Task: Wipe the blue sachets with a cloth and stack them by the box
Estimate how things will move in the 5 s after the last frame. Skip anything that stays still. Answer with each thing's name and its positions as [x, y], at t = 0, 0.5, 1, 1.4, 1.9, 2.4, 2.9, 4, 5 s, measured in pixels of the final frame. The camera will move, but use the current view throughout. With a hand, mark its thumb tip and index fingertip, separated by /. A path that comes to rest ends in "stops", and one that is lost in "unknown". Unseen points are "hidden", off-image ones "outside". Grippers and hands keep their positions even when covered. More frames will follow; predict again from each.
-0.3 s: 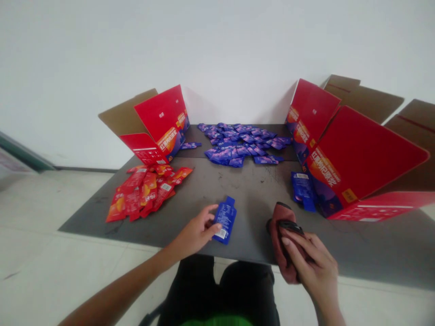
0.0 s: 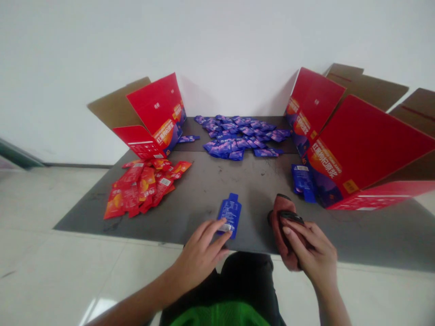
reddish-brown cloth with black trim: [285, 229] [219, 218] [213, 219] [227, 184] [226, 185] [226, 183] [229, 184] [229, 182] [219, 208]
blue sachet: [228, 216] [232, 199] [232, 199] [227, 219] [227, 220] [227, 219] [227, 217] [228, 218] [222, 230]
left hand: [225, 247]/[230, 230] [224, 252]/[231, 248] [225, 250]/[231, 247] [226, 249]/[233, 243] [226, 249]/[232, 242] [226, 248]/[232, 243] [226, 249]/[233, 241] [227, 248]/[233, 242] [227, 248]/[232, 246]
right hand: [286, 231]/[284, 221] [221, 223]/[216, 216] [219, 221]/[215, 216] [227, 194]/[223, 189] [226, 196]/[223, 190] [227, 194]/[224, 189] [227, 192]/[224, 188] [228, 188]/[225, 184] [220, 213]/[215, 207]

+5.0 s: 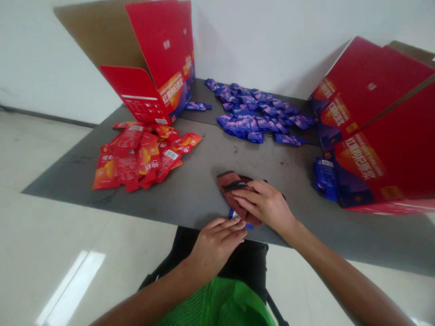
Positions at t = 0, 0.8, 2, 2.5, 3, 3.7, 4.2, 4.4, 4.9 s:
reddish-brown cloth with black trim: [237, 195] [304, 210] [238, 201] [242, 183] [246, 170] [231, 200] [282, 173] [298, 202] [310, 224]
blue sachet: [237, 218] [244, 204] [251, 182] [238, 210] [244, 203] [251, 182] [251, 196] [252, 195] [257, 181]
left hand: [244, 238]/[248, 236] [253, 189]/[247, 179] [244, 245]/[244, 229] [242, 238]/[246, 228] [242, 239]/[246, 228] [242, 238]/[245, 228] [248, 223]/[249, 214] [253, 206]/[247, 187] [252, 189]/[247, 196]
right hand: [238, 200]/[232, 193] [306, 210]/[305, 200] [242, 207]/[235, 198] [245, 191]/[239, 182] [246, 180]/[241, 172] [236, 204]/[229, 195] [283, 175]/[276, 163] [302, 206]/[297, 193] [314, 227]/[311, 216]

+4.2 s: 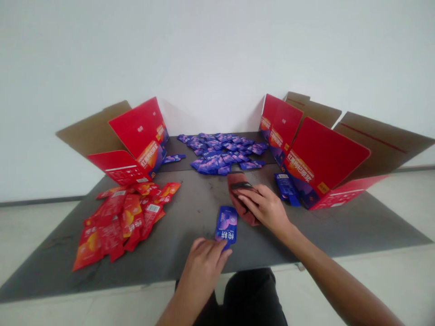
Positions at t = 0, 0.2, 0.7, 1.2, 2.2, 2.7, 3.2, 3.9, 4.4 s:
reddish-brown cloth with black trim: [243, 197] [262, 218] [278, 234] [282, 248] hidden hidden hidden [272, 239] [215, 236]
blue sachet: [227, 225] [229, 224] [230, 209] [263, 200] [276, 197] stops
blue sachet: hidden hidden hidden hidden hidden hidden [221, 211] [224, 240] [220, 256]
left hand: [229, 252]/[230, 243] [232, 234]/[224, 218] [229, 218]/[228, 226] [258, 194]/[259, 192] [219, 164]/[212, 162] [221, 161]/[216, 157] [216, 202]/[217, 198] [231, 285]/[233, 264] [221, 279]/[230, 272]
right hand: [244, 199]/[237, 191] [266, 220]/[259, 210] [283, 236]/[276, 227] [286, 250]/[280, 245] unknown

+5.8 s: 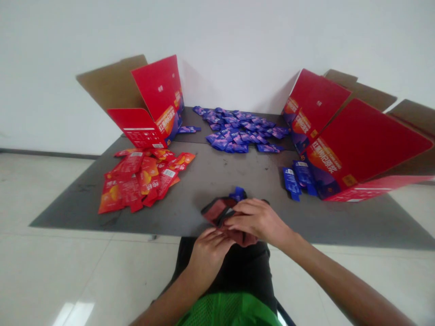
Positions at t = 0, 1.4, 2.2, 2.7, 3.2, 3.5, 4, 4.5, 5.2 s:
reddish-brown cloth with black trim: [225, 218] [231, 192] [225, 190] [226, 205] [223, 215] [234, 178] [283, 217] [283, 222] [281, 228]
blue sachet: [238, 195] [233, 220] [232, 216] [229, 226] [236, 194] [234, 212] [238, 213] [234, 206] [294, 179]
left hand: [230, 239]/[239, 239] [230, 239]/[239, 238] [231, 242]/[238, 237] [233, 242]/[238, 239] [232, 241]/[237, 240] [233, 242]/[239, 240] [242, 208]/[234, 189] [244, 204]/[235, 198] [302, 168]/[287, 170]
right hand: [234, 218]/[228, 212] [233, 200]/[227, 193] [228, 195]/[223, 190] [227, 211]/[223, 205] [227, 216]/[222, 210] [233, 182]/[230, 177] [287, 215]/[283, 206] [287, 228]/[284, 220] [289, 249]/[281, 239]

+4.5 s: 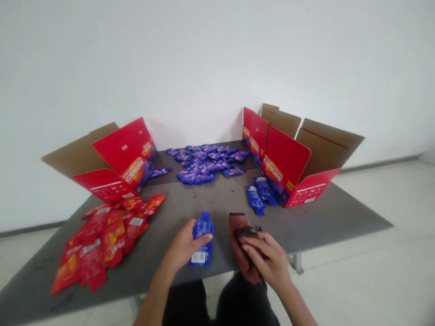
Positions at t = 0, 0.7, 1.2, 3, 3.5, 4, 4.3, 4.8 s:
reddish-brown cloth with black trim: [243, 244] [239, 251] [239, 251] hidden hidden [242, 247] [244, 256] [244, 247]
blue sachet: [202, 240] [253, 197] stops
blue sachet: hidden hidden hidden hidden [205, 179] [202, 187] [203, 241] [201, 248]
left hand: [210, 234]/[203, 231] [257, 185]/[249, 189] [257, 192]/[250, 185] [215, 170]/[212, 165] [202, 181]/[206, 176] [195, 199]/[201, 188] [190, 261]/[204, 246] [197, 297]/[201, 277]
right hand: [248, 249]/[243, 241] [247, 271]/[242, 263] [247, 267]/[242, 260] unknown

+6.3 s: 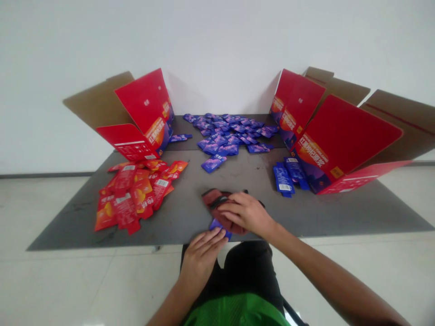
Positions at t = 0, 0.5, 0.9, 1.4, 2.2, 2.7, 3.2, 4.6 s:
reddish-brown cloth with black trim: [222, 208] [222, 208] [217, 227] [212, 226] [234, 182] [232, 185] [228, 192] [273, 206]
blue sachet: [220, 227] [219, 228] [229, 202] [230, 202] [225, 219] [224, 218] [224, 219] [241, 203]
left hand: [218, 246]/[228, 241] [218, 246]/[228, 242] [219, 245]/[227, 244] [220, 245]/[226, 246] [218, 245]/[229, 239] [218, 245]/[229, 240] [220, 246]/[230, 240] [236, 220]/[241, 222]
right hand: [224, 212]/[220, 208] [224, 213]/[220, 208] [221, 227]/[215, 221] [218, 226]/[212, 221] [232, 189]/[227, 184] [232, 190]/[228, 186] [229, 196]/[225, 191] [274, 208]/[272, 199]

